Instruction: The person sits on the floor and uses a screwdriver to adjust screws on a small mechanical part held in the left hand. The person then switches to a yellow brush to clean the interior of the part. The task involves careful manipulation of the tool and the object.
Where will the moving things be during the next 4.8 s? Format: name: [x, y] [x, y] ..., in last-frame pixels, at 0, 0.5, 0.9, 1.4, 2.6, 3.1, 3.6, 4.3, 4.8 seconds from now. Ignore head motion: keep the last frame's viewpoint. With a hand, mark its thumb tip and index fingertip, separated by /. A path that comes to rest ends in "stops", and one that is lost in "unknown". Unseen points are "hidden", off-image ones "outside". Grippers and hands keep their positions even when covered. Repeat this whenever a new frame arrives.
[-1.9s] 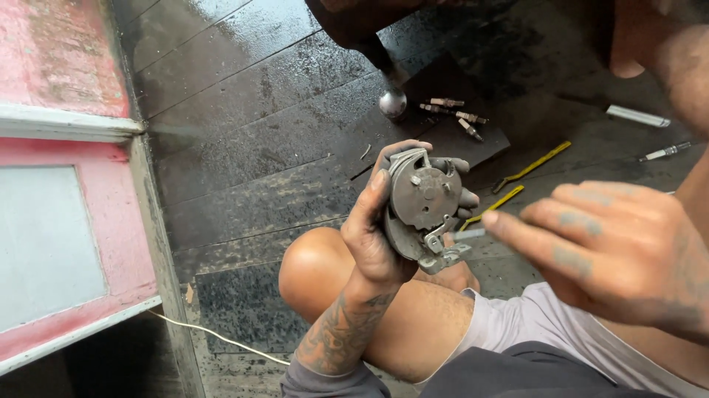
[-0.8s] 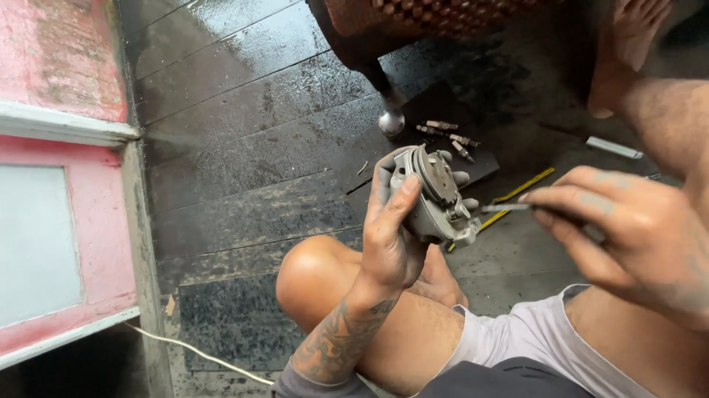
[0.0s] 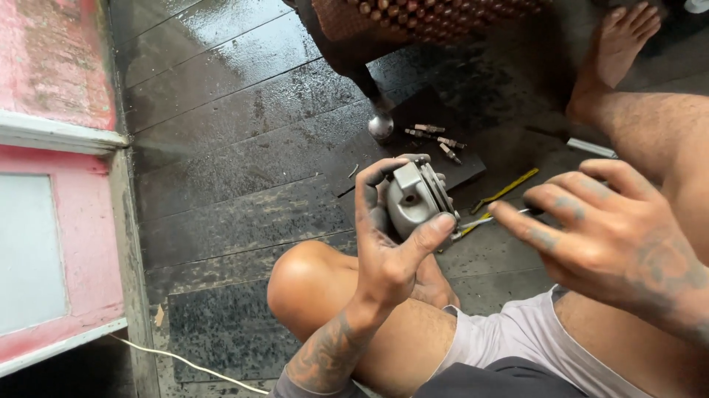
grey metal mechanical part: [420, 199] [407, 202] [411, 205] [416, 208] [415, 212] [427, 213] [446, 218] [439, 222] [439, 220]
dark-handled screwdriver: [526, 211] [513, 208] [570, 175] [580, 146] [528, 185] [556, 187] [570, 183] [550, 147] [566, 137]
left hand: [445, 225]/[405, 166] [418, 235]/[384, 165] [390, 216]/[389, 152] [384, 209]/[397, 152] [414, 224]/[412, 160] [451, 239]/[437, 173] [472, 248]/[462, 174] [459, 252]/[462, 181] [456, 254]/[461, 182]
right hand: [548, 232]/[501, 202] [532, 230]/[493, 198] [585, 179]/[539, 160] [598, 199]/[569, 115] [571, 211]/[508, 181] [585, 212]/[539, 182] [571, 203]/[545, 185] [517, 176]/[521, 178] [528, 171]/[548, 168]

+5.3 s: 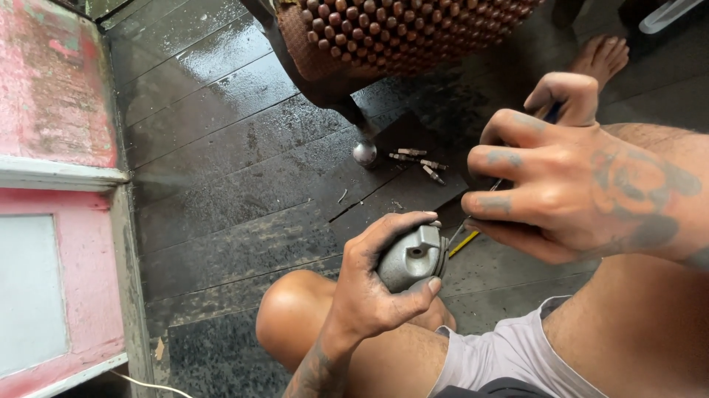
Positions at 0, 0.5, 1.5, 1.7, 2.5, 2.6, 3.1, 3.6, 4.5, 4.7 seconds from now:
grey metal mechanical part: [413, 258] [416, 262] [407, 245] [404, 241] [371, 222] [376, 227] [374, 229] [387, 241] [392, 247] [379, 240]
dark-handled screwdriver: [502, 180] [526, 130] [478, 209] [494, 209] [470, 224] [471, 222] [474, 231] [475, 240] [484, 234] [481, 237]
left hand: [432, 290]/[434, 220] [434, 294]/[433, 221] [431, 265]/[412, 206] [428, 257]/[408, 203] [355, 215]/[353, 178] [362, 221]/[360, 180] [357, 225]/[362, 178] [371, 237]/[381, 185] [384, 259]/[379, 194] [367, 246]/[360, 187]
right hand: [481, 211]/[493, 210] [478, 134]/[512, 147] [459, 226]/[458, 213] [465, 206]/[468, 206] [458, 225]/[455, 216] [456, 227]/[453, 224] [460, 238]/[436, 228] [459, 248]/[440, 245] [460, 250]/[443, 247] [465, 246]/[443, 243]

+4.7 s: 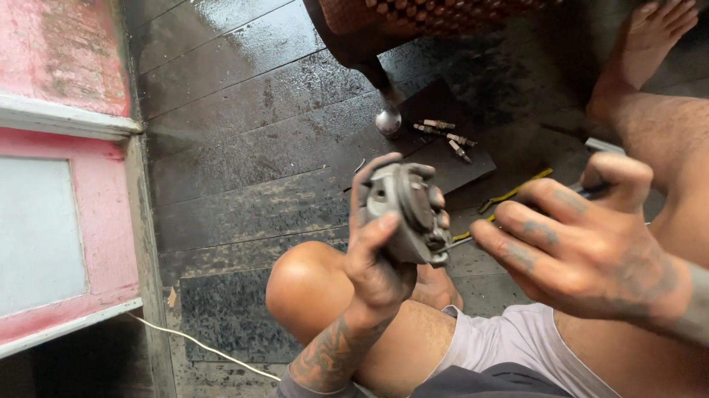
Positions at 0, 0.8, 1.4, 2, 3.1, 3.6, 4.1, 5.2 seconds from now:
grey metal mechanical part: [407, 213] [415, 216] [404, 206] [410, 212] [416, 211] [417, 213] [422, 215] [411, 212]
dark-handled screwdriver: [521, 218] [539, 206] [524, 218] [525, 223] [527, 217] [545, 215] [549, 226] [533, 219]
left hand: [394, 218]/[390, 155] [400, 224]/[391, 161] [396, 213]/[378, 155] [390, 209]/[392, 159] [406, 216]/[396, 155] [403, 214]/[402, 157] [402, 206]/[413, 160] [392, 205]/[399, 157]
right hand: [501, 226]/[478, 221] [506, 219]/[495, 222] [502, 209]/[481, 204] [503, 222]/[485, 216] [502, 221]/[485, 218] [535, 214]/[497, 219] [523, 230]/[495, 223] [508, 223]/[476, 225]

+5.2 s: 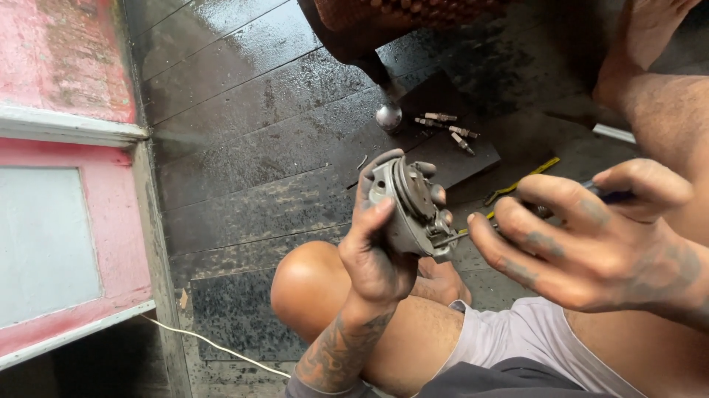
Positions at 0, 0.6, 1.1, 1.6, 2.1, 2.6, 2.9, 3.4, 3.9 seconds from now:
dark-handled screwdriver: [532, 212] [526, 211] [533, 211] [541, 195] [528, 195] [526, 200] [527, 199] [522, 203] [483, 241]
left hand: [388, 202]/[395, 153] [393, 209]/[401, 156] [391, 209]/[397, 158] [393, 208]/[399, 159] [394, 202]/[407, 158] [388, 193]/[413, 166] [388, 196]/[409, 162] [405, 220]/[397, 154] [421, 243]/[369, 164]
right hand: [507, 217]/[473, 220] [509, 210]/[475, 210] [527, 218]/[485, 220] [544, 193]/[501, 196] [504, 200]/[501, 186] [503, 202]/[508, 192] [504, 202]/[509, 191] [523, 226]/[500, 189] [495, 256]/[481, 214]

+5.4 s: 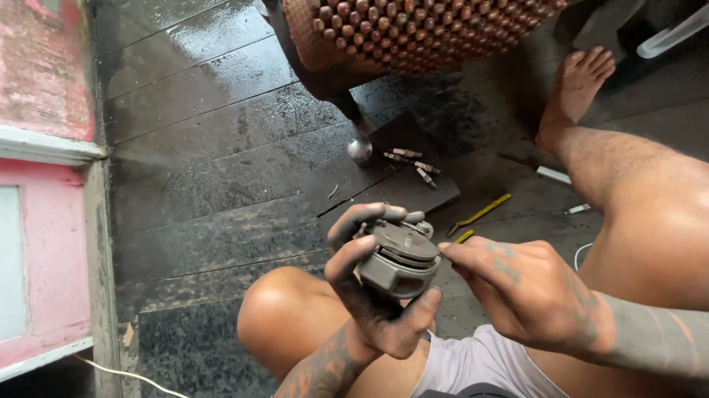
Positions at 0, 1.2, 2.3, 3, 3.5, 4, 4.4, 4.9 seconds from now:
grey metal mechanical part: [398, 258] [372, 225] [317, 229] [356, 234] [341, 230] [362, 230] [356, 233] [355, 238]
dark-handled screwdriver: hidden [469, 258] [453, 249] [446, 258] [444, 254] [448, 253] [442, 252] [440, 258]
left hand: [432, 291]/[375, 241] [353, 250]/[347, 182] [317, 264]/[271, 195] [364, 260]/[334, 191] [333, 250]/[315, 186] [342, 241]/[343, 186] [349, 251]/[333, 191] [353, 260]/[334, 194]
right hand: [470, 275]/[446, 248] [483, 280]/[452, 250] [474, 268]/[435, 249] [459, 281]/[414, 245] [462, 272]/[420, 245] [472, 272]/[427, 241] [470, 276]/[423, 239] [466, 284]/[416, 249]

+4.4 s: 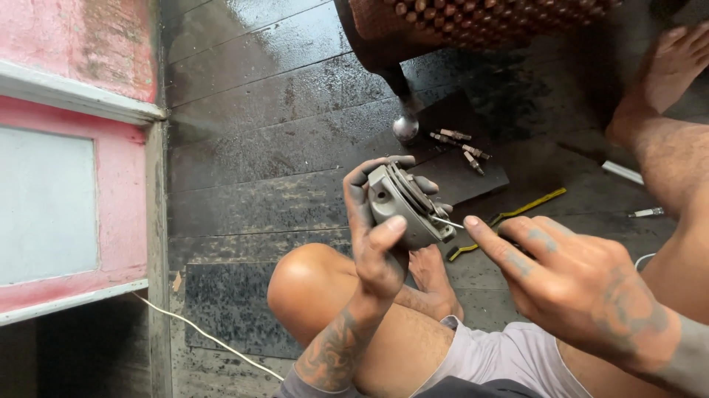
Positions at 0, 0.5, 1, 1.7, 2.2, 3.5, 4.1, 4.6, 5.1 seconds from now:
grey metal mechanical part: [405, 207] [404, 212] [412, 210] [408, 202] [401, 215] [422, 216] [419, 240] [414, 240] [420, 240]
dark-handled screwdriver: [494, 235] [492, 241] [493, 238] [496, 230] [506, 241] [517, 223] [527, 225] [547, 202] [521, 207]
left hand: [398, 224]/[384, 162] [401, 234]/[386, 165] [395, 235]/[379, 169] [392, 222]/[384, 160] [408, 244]/[390, 178] [431, 242]/[420, 174] [422, 275]/[412, 208] [372, 224]/[421, 191] [387, 230]/[428, 199]
right hand: [522, 264]/[475, 219] [516, 271]/[468, 229] [504, 263]/[468, 228] [513, 253]/[472, 215] [528, 262]/[489, 233] [540, 236]/[493, 215] [540, 234]/[516, 211] [562, 214]/[543, 193] [539, 223]/[513, 197]

